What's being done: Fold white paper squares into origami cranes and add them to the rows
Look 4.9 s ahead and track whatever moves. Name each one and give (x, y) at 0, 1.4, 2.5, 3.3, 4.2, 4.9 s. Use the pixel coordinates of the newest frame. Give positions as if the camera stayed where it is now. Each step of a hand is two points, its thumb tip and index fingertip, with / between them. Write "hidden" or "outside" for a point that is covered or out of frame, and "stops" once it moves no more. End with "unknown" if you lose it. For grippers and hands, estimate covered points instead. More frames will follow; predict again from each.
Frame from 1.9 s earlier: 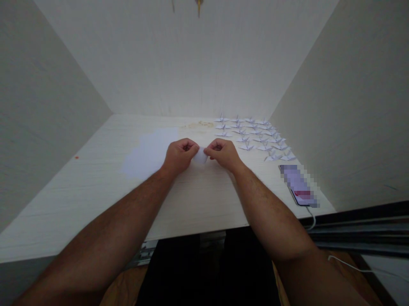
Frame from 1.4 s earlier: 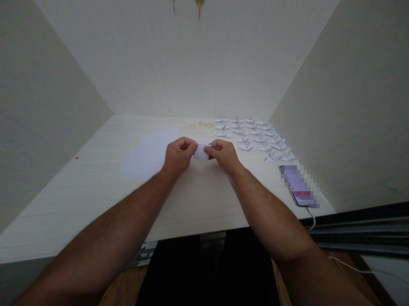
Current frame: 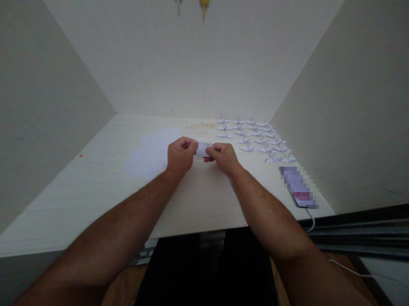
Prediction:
white folded paper square: (203, 150) (200, 146) (198, 153) (206, 154) (203, 162) (198, 163)
left hand: (197, 143)/(197, 147) (194, 141)/(194, 145) (194, 148)/(197, 141) (198, 154)/(204, 150) (199, 157)/(199, 159) (198, 155)/(196, 157)
right hand: (202, 147)/(207, 155) (208, 149)/(208, 157) (201, 157)/(201, 148) (210, 147)/(210, 153) (207, 152)/(209, 157) (206, 156)/(201, 154)

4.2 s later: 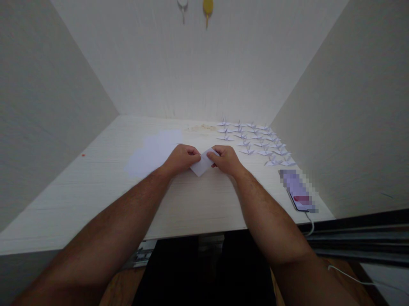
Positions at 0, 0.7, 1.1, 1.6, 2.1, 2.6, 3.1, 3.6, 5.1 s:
white folded paper square: (203, 163) (198, 164) (198, 164) (198, 163) (199, 164) (199, 163) (200, 158) (200, 154) (205, 167)
left hand: (200, 158)/(199, 161) (198, 156)/(196, 158) (199, 155)/(197, 157) (200, 155)/(198, 156) (202, 155)/(198, 156) (202, 155)/(199, 157) (205, 155)/(201, 154) (202, 154)/(199, 155) (207, 166)/(203, 167)

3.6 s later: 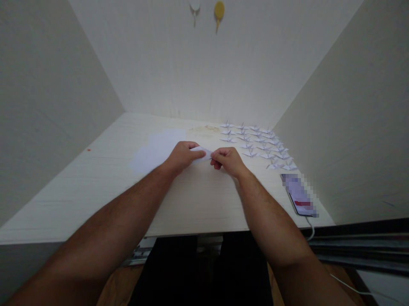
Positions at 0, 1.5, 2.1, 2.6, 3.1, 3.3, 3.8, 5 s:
white folded paper square: (204, 154) (209, 167) (205, 157) (206, 158) (208, 163) (207, 152) (212, 150) (204, 152)
left hand: (207, 154)/(203, 155) (211, 167)/(206, 167) (209, 161)/(204, 160) (207, 160)/(203, 159) (210, 166)/(207, 163) (212, 160)/(208, 153) (210, 155)/(206, 149) (204, 152)/(196, 152)
right hand: (210, 155)/(211, 160) (210, 160)/(210, 161) (210, 158)/(213, 160) (212, 162)/(214, 164) (211, 159)/(212, 159) (214, 151)/(216, 153) (211, 157)/(213, 158) (210, 161)/(208, 157)

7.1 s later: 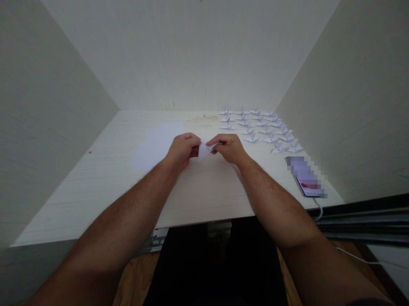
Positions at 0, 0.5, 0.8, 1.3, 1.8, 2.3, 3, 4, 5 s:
left hand: (203, 143)/(197, 143) (208, 143)/(203, 144) (207, 144)/(202, 144) (207, 144)/(203, 144) (207, 145)/(203, 145) (206, 143)/(202, 144) (207, 145)/(203, 145) (210, 148)/(206, 149) (201, 143)/(198, 143)
right hand: (213, 146)/(207, 145) (214, 147)/(207, 146) (212, 148)/(207, 146) (209, 145)/(210, 145) (210, 146)/(213, 148) (209, 145)/(211, 151) (209, 147)/(213, 158) (203, 147)/(213, 160) (208, 146)/(211, 158)

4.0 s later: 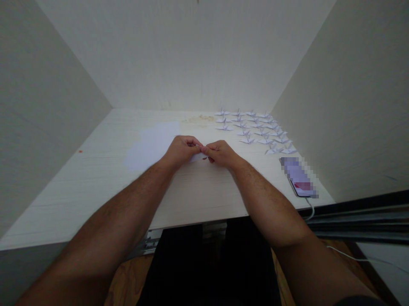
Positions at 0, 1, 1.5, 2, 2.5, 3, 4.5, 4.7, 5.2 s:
white folded paper square: (199, 156) (197, 151) (204, 146) (203, 147) (205, 145) (207, 144) (209, 138) (208, 140) (205, 136)
left hand: (206, 148)/(202, 150) (197, 144)/(194, 143) (201, 145)/(202, 141) (203, 145)/(202, 142) (208, 150)/(205, 141) (206, 148)/(204, 140) (205, 142)/(202, 141) (205, 141)/(202, 140) (202, 140)/(196, 137)
right hand: (199, 148)/(209, 161) (204, 147)/(207, 159) (209, 142)/(208, 149) (205, 143)/(207, 142) (204, 143)/(206, 139) (210, 146)/(207, 142) (205, 142)/(203, 139) (203, 146)/(202, 141) (204, 142)/(205, 143)

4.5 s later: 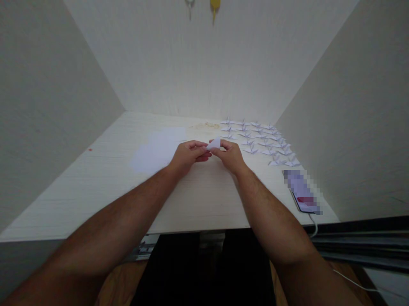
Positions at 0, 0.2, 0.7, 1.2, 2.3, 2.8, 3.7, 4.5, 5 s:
white folded paper square: (214, 145) (213, 147) (210, 143) (209, 145) (205, 147) (206, 150) (206, 154) (210, 150) (210, 147)
left hand: (210, 148)/(207, 147) (210, 148)/(207, 147) (207, 147)/(202, 144) (207, 147)/(202, 143) (211, 148)/(206, 149) (211, 150)/(206, 152) (207, 145)/(203, 148) (208, 149)/(204, 153) (213, 154)/(211, 155)
right hand: (210, 149)/(208, 146) (207, 153)/(207, 148) (209, 148)/(210, 149) (215, 143)/(217, 144) (209, 148)/(212, 144) (211, 147)/(213, 147) (211, 150)/(214, 153) (215, 147)/(218, 150) (217, 145)/(220, 149)

